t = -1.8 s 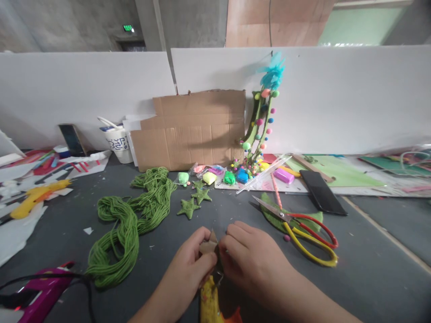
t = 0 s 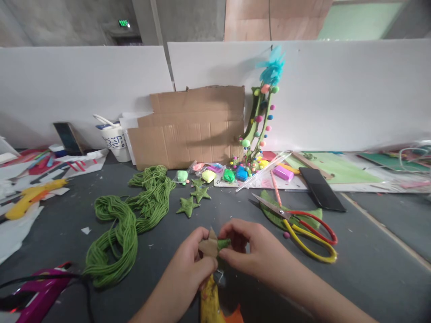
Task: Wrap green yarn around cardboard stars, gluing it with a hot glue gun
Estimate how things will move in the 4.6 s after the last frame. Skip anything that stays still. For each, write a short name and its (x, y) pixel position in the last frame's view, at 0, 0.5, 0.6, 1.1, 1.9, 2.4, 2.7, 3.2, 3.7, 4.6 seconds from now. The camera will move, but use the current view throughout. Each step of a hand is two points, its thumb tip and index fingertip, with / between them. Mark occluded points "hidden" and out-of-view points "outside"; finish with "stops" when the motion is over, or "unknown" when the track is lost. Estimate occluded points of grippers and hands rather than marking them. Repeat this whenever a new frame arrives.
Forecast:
cardboard star partly wrapped in yarn: (212, 246) (214, 250) (215, 250) (220, 244) (228, 245) (225, 238) (222, 239) (203, 220) (195, 213) (201, 210)
short green yarn piece: hidden hidden hidden hidden hidden hidden hidden hidden (212, 247) (249, 242)
left hand: (218, 262)/(215, 253) (219, 271)/(218, 257) (219, 272)/(220, 256) (207, 238)/(212, 234) (234, 246)/(224, 232) (230, 244)/(224, 233) (228, 241)/(222, 232) (206, 213)/(204, 207) (198, 206)/(194, 202) (204, 206)/(197, 211)
right hand: (226, 255)/(220, 248) (230, 256)/(227, 256) (230, 257)/(227, 255) (233, 247)/(230, 239) (245, 249)/(234, 243) (242, 245)/(234, 231) (234, 242)/(231, 234) (226, 238)/(226, 242) (222, 239)/(222, 239) (266, 253)/(243, 234)

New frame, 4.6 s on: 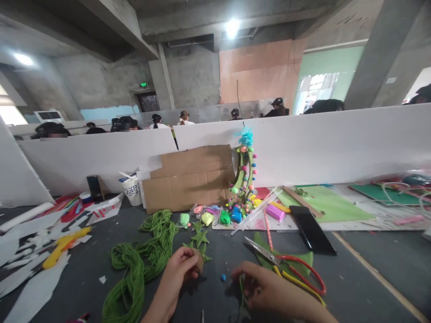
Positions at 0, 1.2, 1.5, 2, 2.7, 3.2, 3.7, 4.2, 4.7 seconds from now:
cardboard star partly wrapped in yarn: (200, 258) (222, 257) stops
green yarn skein: (139, 257) (141, 262) (142, 261) (155, 259) (134, 266) (150, 261) (151, 251) (154, 251) (157, 251)
green yarn-wrapped star: (188, 247) (188, 247) (188, 247) (188, 247) (188, 247) (188, 247) (186, 247) (218, 241) (282, 241)
green yarn-wrapped star: (199, 238) (199, 238) (199, 238) (199, 238) (199, 238) (203, 234) (211, 235) (223, 237) (289, 238)
left hand: (201, 255)/(196, 260) (138, 297)/(133, 301) (143, 291)/(146, 296) (161, 259)/(169, 245) (127, 248)/(119, 231) (171, 253)/(158, 237) (173, 254)/(160, 238) (173, 255)/(159, 240) (179, 254)/(166, 237)
right hand: (254, 303)/(234, 283) (185, 287)/(176, 290) (186, 293)/(177, 297) (183, 263)/(181, 257) (188, 277)/(184, 279) (203, 239)/(201, 229) (188, 261)/(188, 244) (231, 250)/(223, 222) (296, 248)/(287, 223)

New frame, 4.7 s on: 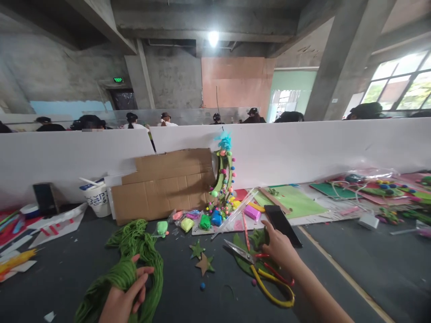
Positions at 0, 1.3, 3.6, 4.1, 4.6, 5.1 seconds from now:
green yarn skein: (127, 271) (141, 253) (118, 268) (125, 270) (137, 275) (131, 284)
long green yarn strand: hidden (186, 238) (167, 234) (242, 174) (245, 191) (213, 181)
left hand: (153, 270)/(138, 253) (184, 244)/(179, 250) (152, 258)/(153, 253) unknown
right hand: (270, 246)/(262, 223) (191, 238)/(188, 238) (166, 222)/(168, 218) (234, 140)/(236, 140) (245, 174)/(235, 171) (211, 148)/(206, 147)

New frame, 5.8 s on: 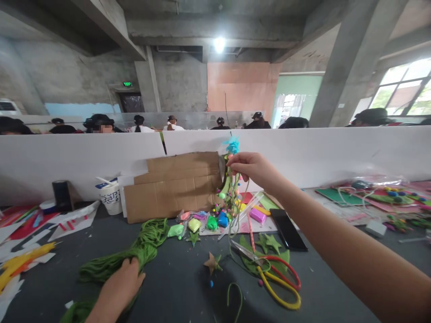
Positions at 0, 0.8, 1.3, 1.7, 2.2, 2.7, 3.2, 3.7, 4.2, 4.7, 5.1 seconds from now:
green yarn skein: (125, 262) (134, 265) stops
long green yarn strand: (233, 193) (244, 183) (217, 238) (213, 244) (214, 218) (203, 241) (217, 240) (221, 236) (221, 238) (212, 237) (222, 242)
left hand: (139, 271)/(141, 269) (180, 208)/(179, 206) (181, 216)/(183, 214) (204, 223)/(204, 225) (163, 213)/(163, 212) (197, 200)/(206, 196) (191, 212)/(190, 210) (204, 237)/(202, 247) (213, 243)/(210, 255) (214, 239)/(211, 247) (208, 262)/(207, 261)
right hand: (233, 167)/(228, 167) (299, 148)/(286, 135) (252, 201)/(248, 203) (234, 214)/(225, 208) (270, 199)/(271, 203) (212, 210)/(211, 209) (242, 202)/(237, 185) (244, 204)/(244, 210) (230, 235)/(228, 239) (223, 238)/(219, 243) (212, 259)/(212, 251)

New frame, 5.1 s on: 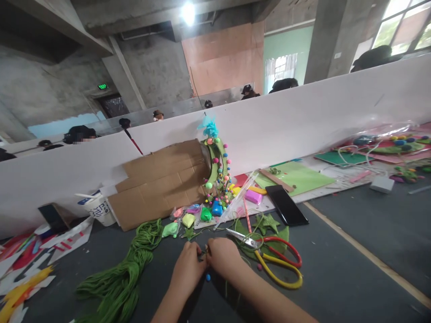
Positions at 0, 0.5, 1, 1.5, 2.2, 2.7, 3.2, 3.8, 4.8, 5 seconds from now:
cardboard star partly wrapped in yarn: (204, 255) (200, 250) (190, 270) (189, 281) (194, 287) (193, 288) (191, 286) (190, 280) (177, 269) (169, 274)
left hand: (204, 258)/(202, 258) (204, 255)/(197, 254) (196, 274)/(193, 269) (192, 276)/(192, 278) (198, 286)/(202, 272) (198, 288)/(201, 270) (200, 298)/(199, 272) (194, 289)/(194, 265) (182, 275)/(181, 272) (175, 283)/(174, 277)
right hand: (207, 254)/(208, 245) (223, 229)/(224, 222) (204, 267)/(202, 275) (206, 260)/(201, 259) (204, 290)/(198, 293) (203, 284)/(204, 288) (201, 284)/(203, 290) (212, 254)/(206, 256) unknown

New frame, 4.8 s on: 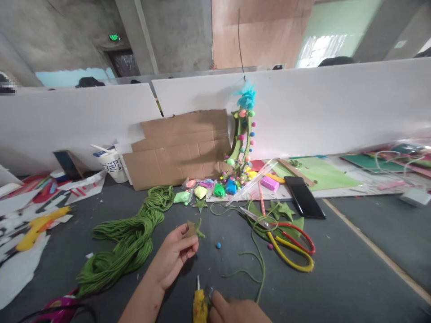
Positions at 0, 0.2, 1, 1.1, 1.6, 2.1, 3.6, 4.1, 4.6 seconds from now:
cardboard star partly wrapped in yarn: (194, 231) (188, 233) (185, 228) (187, 230) (192, 234) stops
yellow hot glue gun: (200, 307) (200, 301) (214, 227) (212, 228) (211, 231) (205, 230) (210, 239) stops
left hand: (199, 237)/(197, 234) (194, 242)/(192, 236) (192, 232)/(186, 226) (194, 234)/(188, 228) (197, 238)/(192, 231) (198, 240)/(193, 231) stops

